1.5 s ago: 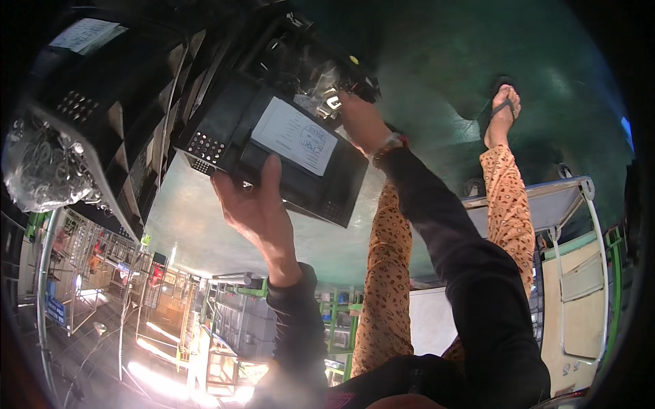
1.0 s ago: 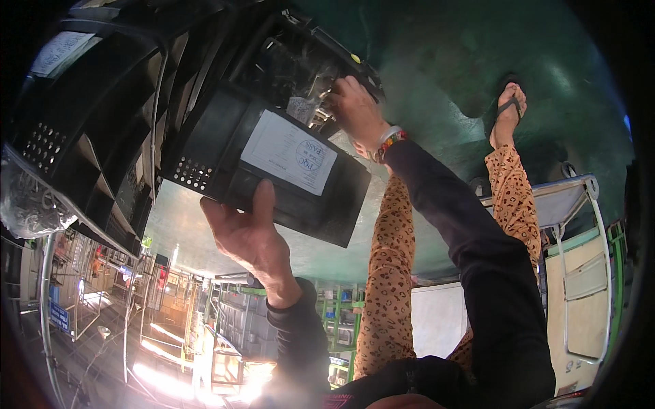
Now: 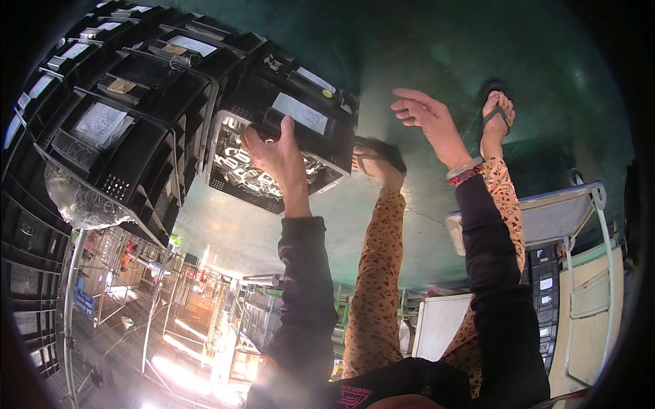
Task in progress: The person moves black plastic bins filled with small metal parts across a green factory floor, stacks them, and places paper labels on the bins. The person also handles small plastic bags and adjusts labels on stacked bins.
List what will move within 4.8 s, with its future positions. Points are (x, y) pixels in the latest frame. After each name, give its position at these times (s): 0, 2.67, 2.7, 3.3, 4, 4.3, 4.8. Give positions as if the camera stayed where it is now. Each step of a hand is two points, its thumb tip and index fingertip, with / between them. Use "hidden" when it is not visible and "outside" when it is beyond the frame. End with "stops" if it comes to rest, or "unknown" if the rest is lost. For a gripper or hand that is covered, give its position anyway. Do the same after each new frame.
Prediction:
black bin of metal parts: (278, 151) (272, 136) stops

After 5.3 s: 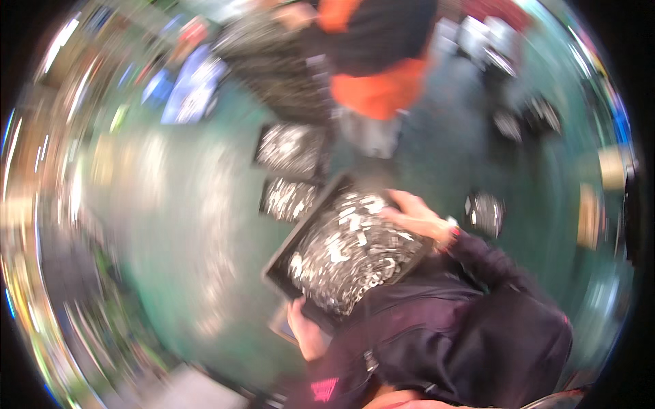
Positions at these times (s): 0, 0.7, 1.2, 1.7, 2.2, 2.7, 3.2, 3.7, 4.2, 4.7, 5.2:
black bin of metal parts: (348, 252) (348, 239) (342, 237) (317, 239) (312, 234) (307, 233) (300, 236) (244, 121) (288, 7) (324, 21) (309, 19)
left hand: (303, 300)/(301, 294) (276, 275)/(284, 275) (282, 287)/(288, 288) (292, 288)/(295, 289) (257, 281)/(260, 279) (268, 281)/(265, 274) (278, 293)/(270, 289) (237, 273)/(231, 259) (418, 27)/(333, 66) (469, 59)/(431, 25) (235, 19)/(205, 48)
right hand: (385, 215)/(381, 196) (405, 226)/(407, 196) (396, 213)/(395, 188) (351, 208)/(344, 191) (362, 208)/(367, 198) (355, 202)/(345, 174) (324, 188)/(314, 176) (228, 33)/(219, 41) outside/(203, 16) (244, 14)/(231, 22) outside

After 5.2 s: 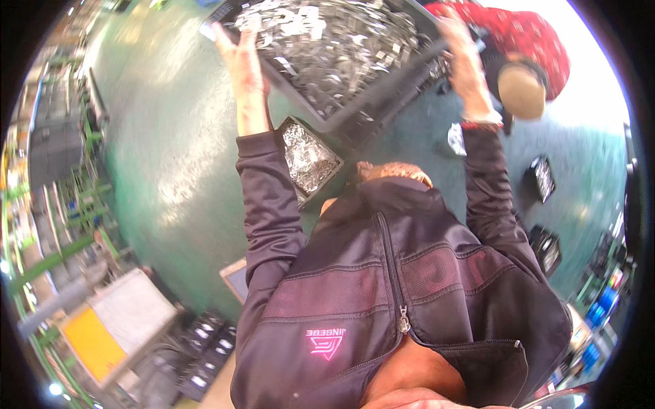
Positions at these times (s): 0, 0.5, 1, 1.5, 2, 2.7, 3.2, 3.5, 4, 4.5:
black bin of metal parts: (330, 49) (340, 37) (342, 40) (320, 30) (329, 34) (332, 34) (328, 32) (294, 12) (332, 34) (332, 34)
left hand: (255, 22)/(218, 25) (252, 73)/(224, 48) (254, 64)/(236, 32) (251, 53)/(238, 21) (261, 57)/(251, 27) (250, 53)/(245, 33) (241, 47)/(239, 38) (222, 37)/(222, 20) (233, 76)/(229, 64) (411, 274)/(410, 272)
right hand: (447, 25)/(441, 10) (421, 28)/(423, 14) (422, 20)/(409, 20) (409, 10)/outside (444, 31)/(431, 20) (420, 19)/(407, 9) (385, 12)/outside (427, 126)/(432, 113) (417, 318)/(415, 317) (455, 325)/(451, 324)

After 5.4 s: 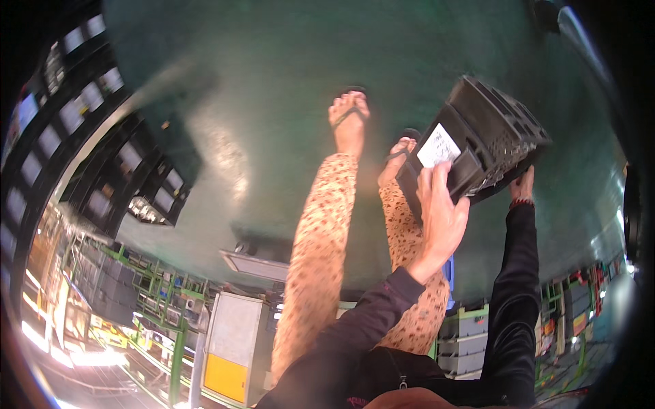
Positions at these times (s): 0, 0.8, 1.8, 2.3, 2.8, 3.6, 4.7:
black bin of metal parts: (476, 148) outside hidden hidden hidden hidden hidden
left hand: (459, 196)/(446, 162) outside unknown

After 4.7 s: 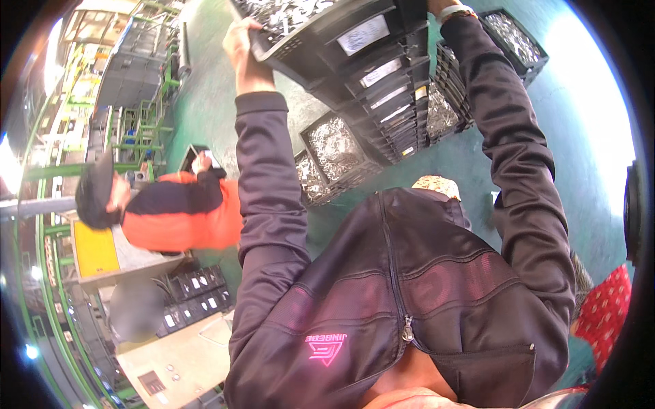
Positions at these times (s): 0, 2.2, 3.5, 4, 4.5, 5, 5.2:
black bin of metal parts: (322, 20) outside stops
left hand: (244, 26)/(256, 29) (568, 322)/(591, 280) unknown
right hand: outside (441, 335)/(443, 332) (553, 283)/(554, 279) (530, 313)/(528, 309) (520, 352)/(518, 348) (517, 352)/(514, 351) (470, 366)/(463, 364)

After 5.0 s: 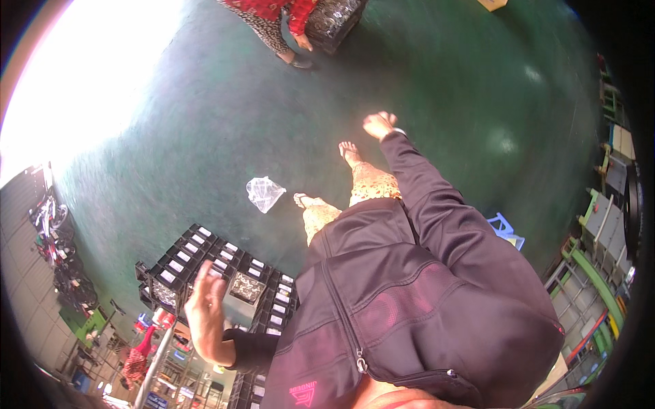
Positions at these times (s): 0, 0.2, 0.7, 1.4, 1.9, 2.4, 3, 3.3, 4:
left hand: (220, 289)/(209, 270) (183, 277)/(171, 257) (191, 255)/(182, 232) (193, 250)/(181, 228) (203, 276)/(189, 256) (199, 282)/(190, 266) (328, 189)/(312, 185) (353, 179)/(339, 176) (351, 167)/(345, 171)
right hand: (366, 127)/(368, 123) (418, 159)/(420, 161) (417, 149)/(416, 149) (429, 167)/(429, 170) (414, 129)/(412, 130) (399, 140)/(400, 142) (338, 65)/(340, 56) (336, 39)/(338, 27) (358, 80)/(360, 70)

